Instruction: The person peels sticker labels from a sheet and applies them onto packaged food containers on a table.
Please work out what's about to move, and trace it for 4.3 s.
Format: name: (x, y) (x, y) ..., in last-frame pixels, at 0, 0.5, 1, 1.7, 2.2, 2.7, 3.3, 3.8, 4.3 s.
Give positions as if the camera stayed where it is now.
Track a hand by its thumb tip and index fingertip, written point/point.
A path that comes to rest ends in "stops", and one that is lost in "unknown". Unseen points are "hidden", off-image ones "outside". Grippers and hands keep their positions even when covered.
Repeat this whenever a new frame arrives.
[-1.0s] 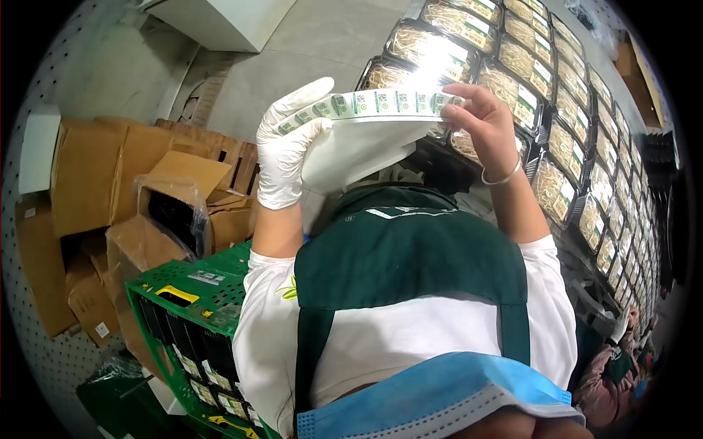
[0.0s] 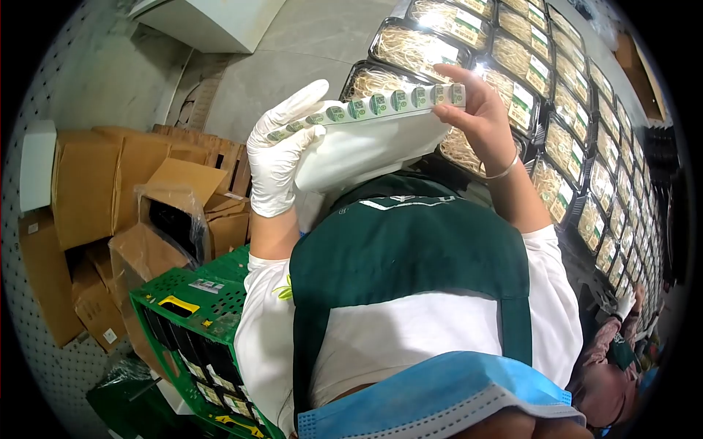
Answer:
white backing sheet with round green stickers: (366, 140) (385, 146) (402, 136) (396, 109) (374, 121) (369, 121) (303, 109) (322, 95) (330, 100)
left hand: (323, 128)/(313, 99) (317, 121)/(310, 109) (341, 103)/(336, 96) (336, 76)/(341, 76) (318, 101)/(320, 98) (310, 103)/(311, 102) (246, 88)/(250, 87) (272, 65)/(273, 63) (324, 78)/(332, 73)
right hand: (436, 104)/(434, 75) (457, 104)/(459, 116) (437, 98)/(424, 85) outside (530, 11)/(538, 14) (517, 24)/(535, 22) (522, 60)/(540, 54) (495, 87)/(502, 70) (348, 81)/(350, 62)

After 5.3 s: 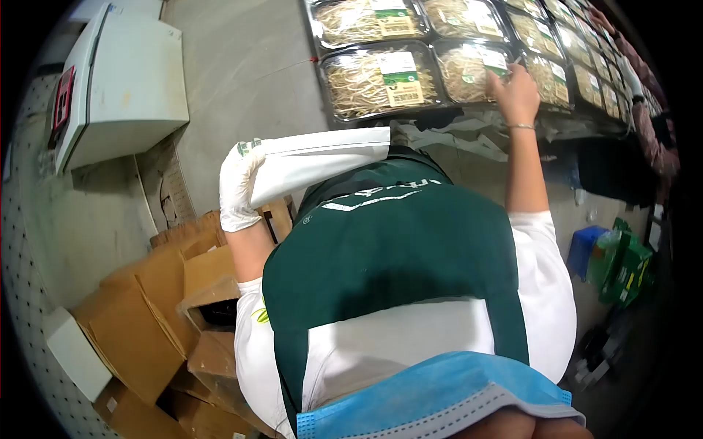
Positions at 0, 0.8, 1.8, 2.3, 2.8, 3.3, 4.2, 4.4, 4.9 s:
white backing sheet with round green stickers: (316, 159) (278, 166) (183, 110) (205, 52) (209, 36) (213, 45) (431, 191) (442, 226) (469, 159)
left hand: (258, 150)/(256, 145) (231, 167)/(231, 163) (166, 98)/(170, 94) (192, 40)/(198, 36) (184, 38)/(190, 33) (185, 57)/(192, 59) (265, 155)/(281, 142) (312, 159)/(326, 146) (510, 164)/(498, 162)
right hand: (487, 68)/(507, 68) (365, 23)/(373, 5) outside (189, 30)/(188, 24) outside outside (411, 200)/(410, 197) (440, 220)/(439, 218) (468, 150)/(465, 147)

